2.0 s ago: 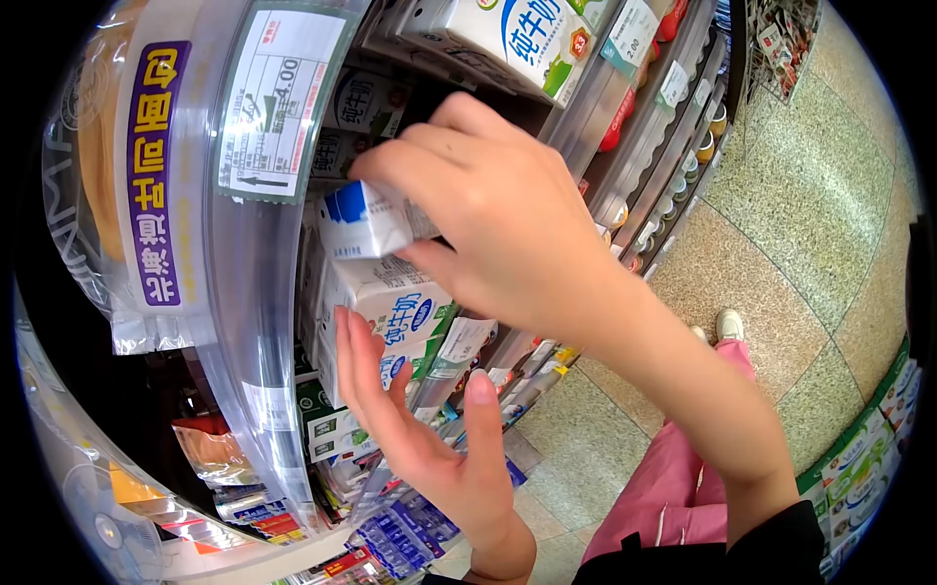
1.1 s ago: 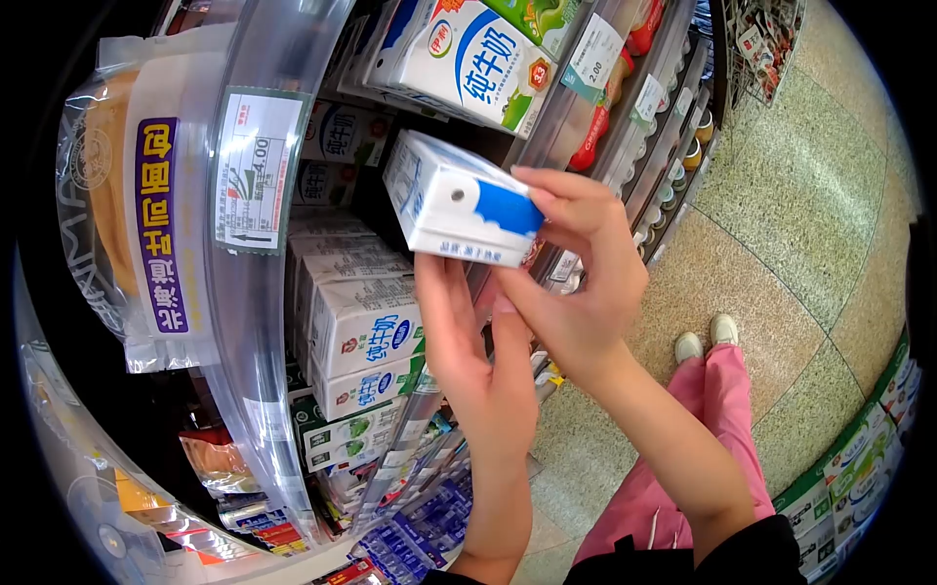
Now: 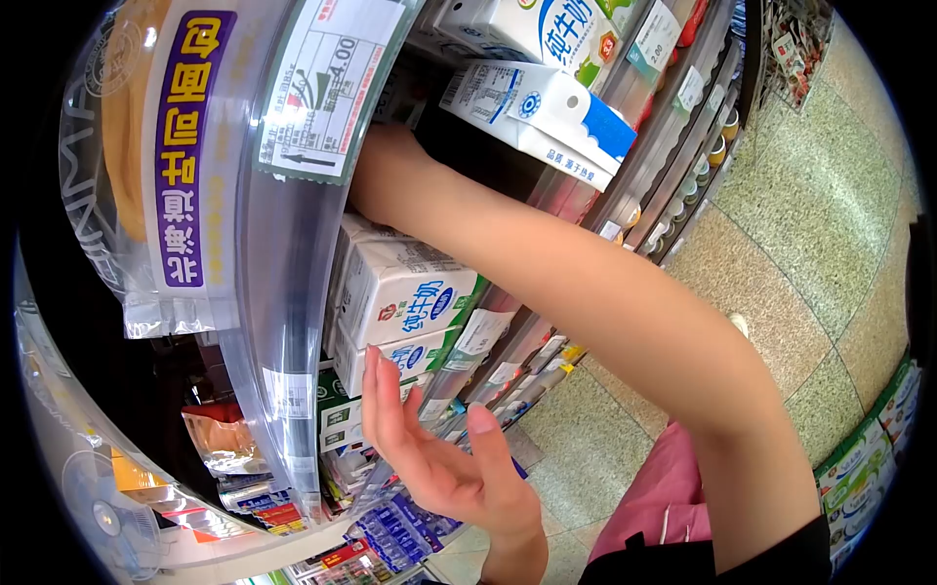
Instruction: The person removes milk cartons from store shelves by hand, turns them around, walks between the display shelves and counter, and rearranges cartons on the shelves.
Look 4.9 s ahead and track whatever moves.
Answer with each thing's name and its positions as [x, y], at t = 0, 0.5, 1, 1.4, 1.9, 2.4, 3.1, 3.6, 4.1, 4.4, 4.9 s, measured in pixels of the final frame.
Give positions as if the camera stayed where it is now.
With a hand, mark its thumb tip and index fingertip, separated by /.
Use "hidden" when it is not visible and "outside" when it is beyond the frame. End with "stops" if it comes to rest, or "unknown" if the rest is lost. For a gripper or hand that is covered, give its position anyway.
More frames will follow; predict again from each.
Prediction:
white and blue milk carton: [536, 120] [536, 120] [536, 120] [536, 120] [536, 120] [536, 120] [536, 120] [536, 120] [536, 120] [540, 123] [632, 297]
white and blue milk carton: hidden hidden hidden hidden [355, 198] [366, 219] [431, 242] [446, 222] stops
left hand: [477, 404]/[371, 366] [460, 393]/[366, 357] [474, 382]/[383, 345] [461, 362]/[384, 321] [461, 360]/[387, 316] [469, 346]/[386, 304] [470, 341]/[364, 293] [499, 330]/[382, 277] [596, 381]/[523, 314] [591, 383]/[511, 319] [627, 364]/[471, 279]
right hand: [345, 175]/[303, 156] [352, 159]/[333, 149] [339, 163]/[320, 151] [339, 153]/[337, 157] [357, 175]/[348, 176] [390, 200]/[371, 186] [407, 208]/[401, 175] [481, 200]/[439, 144] [571, 183]/[606, 94] [555, 165]/[591, 101] [638, 353]/[698, 241]

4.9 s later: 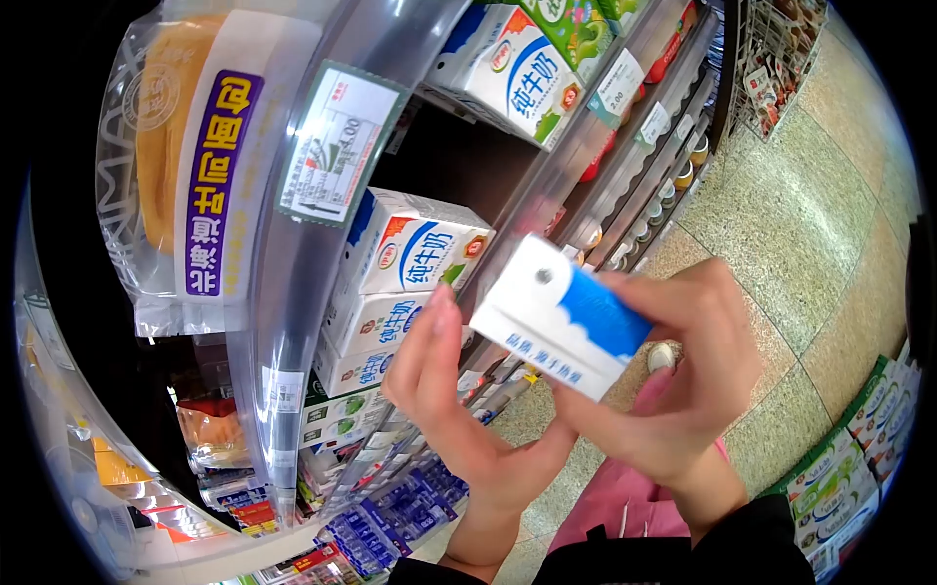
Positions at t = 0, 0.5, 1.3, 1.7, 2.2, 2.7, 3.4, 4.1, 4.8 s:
white and blue milk carton: [562, 317] [545, 360] [530, 408] [521, 401] [513, 401] [505, 399] [511, 394] stops
white and blue milk carton: [388, 120] [388, 120] hidden hidden hidden hidden [364, 185] stops
left hand: [564, 369]/[438, 303] [579, 395]/[482, 340] [560, 445]/[453, 394] [551, 436]/[450, 384] [547, 432]/[454, 391] [542, 429]/[447, 391] [545, 424]/[451, 380] unknown
right hand: [568, 360]/[610, 278] [569, 399]/[581, 329] [328, 139]/[322, 130] [325, 137]/[308, 120] [316, 140]/[309, 129] [325, 163]/[347, 169] [392, 160]/[385, 162] [415, 188]/[369, 160] [400, 180]/[402, 209]

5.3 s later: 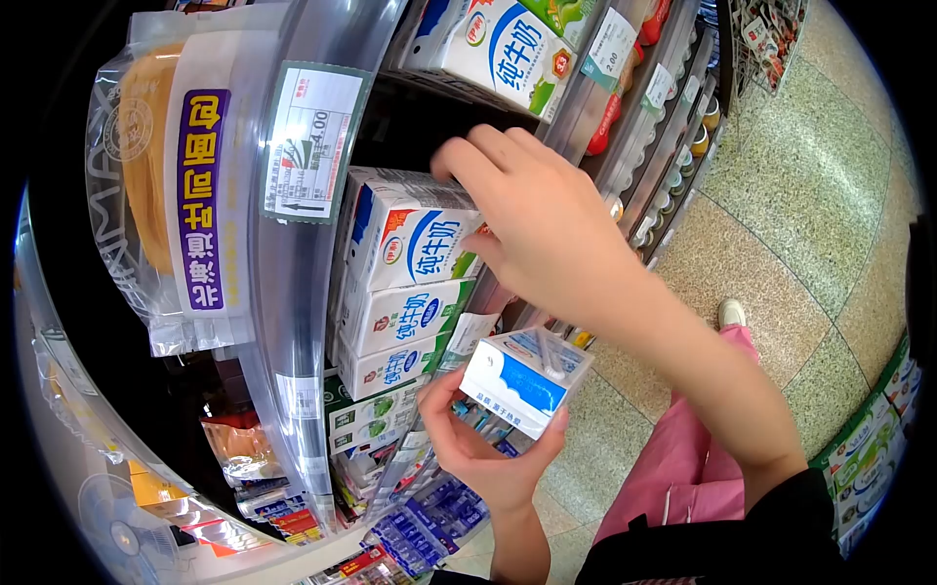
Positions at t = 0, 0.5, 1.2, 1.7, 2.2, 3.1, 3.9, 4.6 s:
white and blue milk carton: [526, 379] [505, 382] [492, 373] [481, 358] [421, 275] [420, 249] [414, 233] [410, 234]
white and blue milk carton: [417, 238] [415, 237] [405, 212] [373, 198] stops
left hand: [564, 408]/[459, 372] [544, 409]/[432, 380] [519, 387]/[410, 369] [487, 362]/[396, 363] [514, 359]/[353, 341] [509, 327]/[381, 293] [474, 294]/[370, 237] [469, 304]/[373, 238]
right hand: [476, 218]/[454, 185] [496, 290]/[478, 279] [490, 288]/[463, 265] [554, 391]/[531, 326] [494, 230]/[445, 183] [490, 236]/[459, 193] [494, 270]/[456, 185] [466, 226]/[431, 168]

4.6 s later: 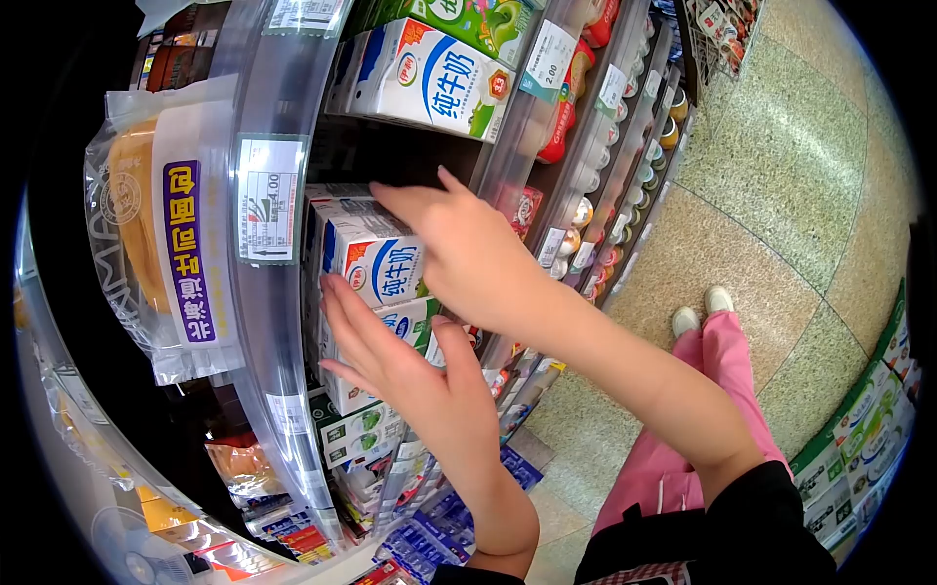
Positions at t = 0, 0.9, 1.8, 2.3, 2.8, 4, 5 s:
white and blue milk carton: hidden hidden hidden hidden hidden [359, 168] [372, 183]
right hand: [422, 249]/[387, 198] [314, 178]/[310, 169] [268, 188]/[252, 184] [261, 180]/[247, 178] [249, 162]/[233, 164] [422, 213]/[396, 191] unknown

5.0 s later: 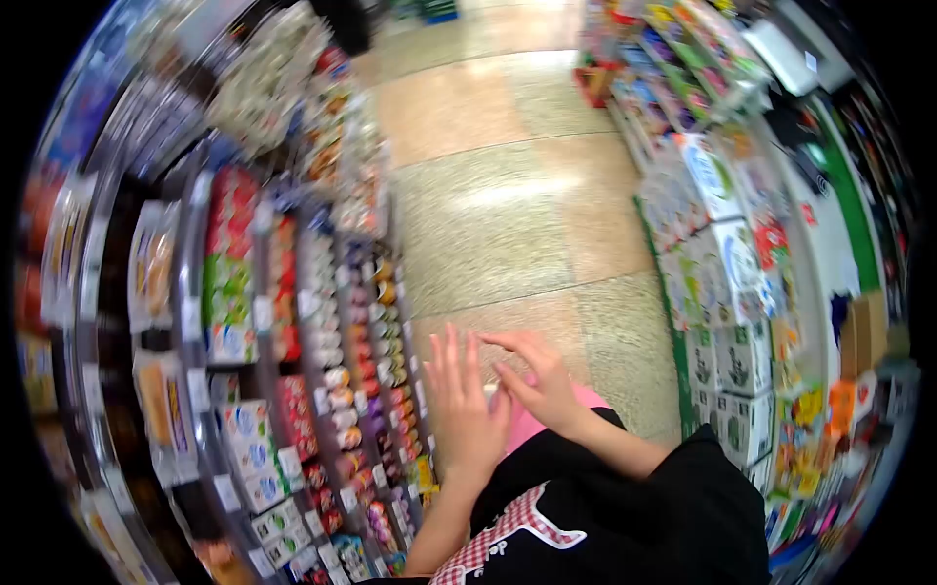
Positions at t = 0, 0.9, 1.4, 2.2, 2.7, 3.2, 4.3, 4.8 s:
white and blue milk carton: hidden [804, 302] [778, 301] [775, 295] [615, 353] [325, 469] [220, 388] [215, 384]
left hand: [502, 382]/[466, 331] [755, 349]/[766, 315] [754, 331]/[761, 302] [750, 326]/[751, 289] [624, 353]/[581, 353] [373, 438]/[324, 468] [272, 388]/[243, 404] [267, 386]/[234, 400]
right hand: [497, 367]/[486, 336] [782, 333]/[788, 320] [765, 317]/[772, 295] [770, 315]/[766, 283] [625, 379]/[614, 320] [365, 459]/[329, 435] [256, 372]/[232, 376] [252, 376]/[221, 370]

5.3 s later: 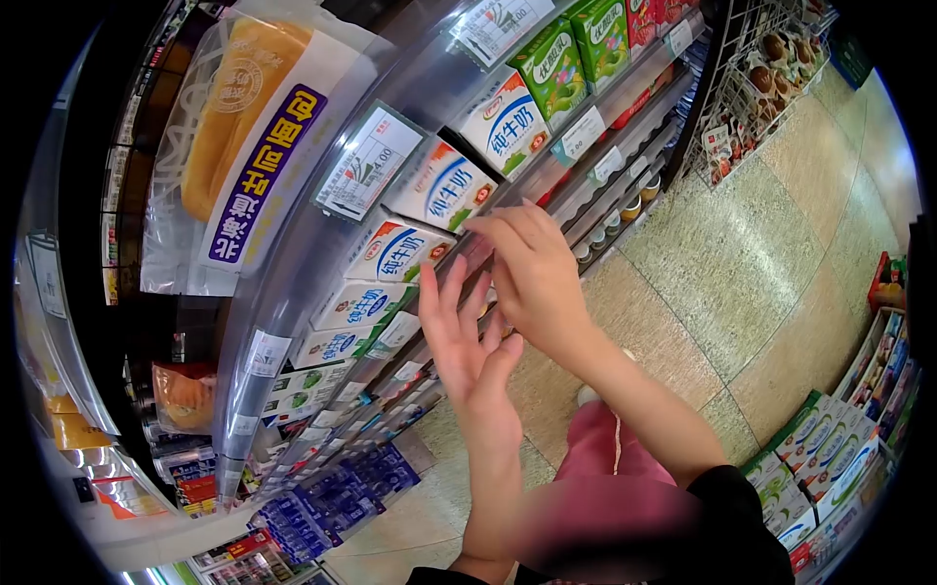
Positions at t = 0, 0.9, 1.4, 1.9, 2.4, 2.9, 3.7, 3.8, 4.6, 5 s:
white and blue milk carton: [444, 187] [421, 171] stops
white and blue milk carton: [752, 570] [752, 570] [752, 570] [752, 570] [752, 570] [752, 570] [750, 571] [748, 574] [735, 531] [630, 443]
left hand: [520, 336]/[420, 262] [509, 376]/[438, 312] [507, 391]/[440, 331] [629, 445]/[594, 373] [736, 562]/[756, 540] outside/[752, 578] outside outside/[753, 584] [714, 565]/[739, 541] [625, 487]/[584, 462]
right hand: [504, 255]/[475, 223] [444, 215]/[433, 196] [444, 211]/[430, 190] [649, 426]/[651, 411] [725, 565]/[744, 557] outside [747, 582]/outside [747, 582]/outside [752, 560]/[765, 551] [642, 500]/[672, 461]

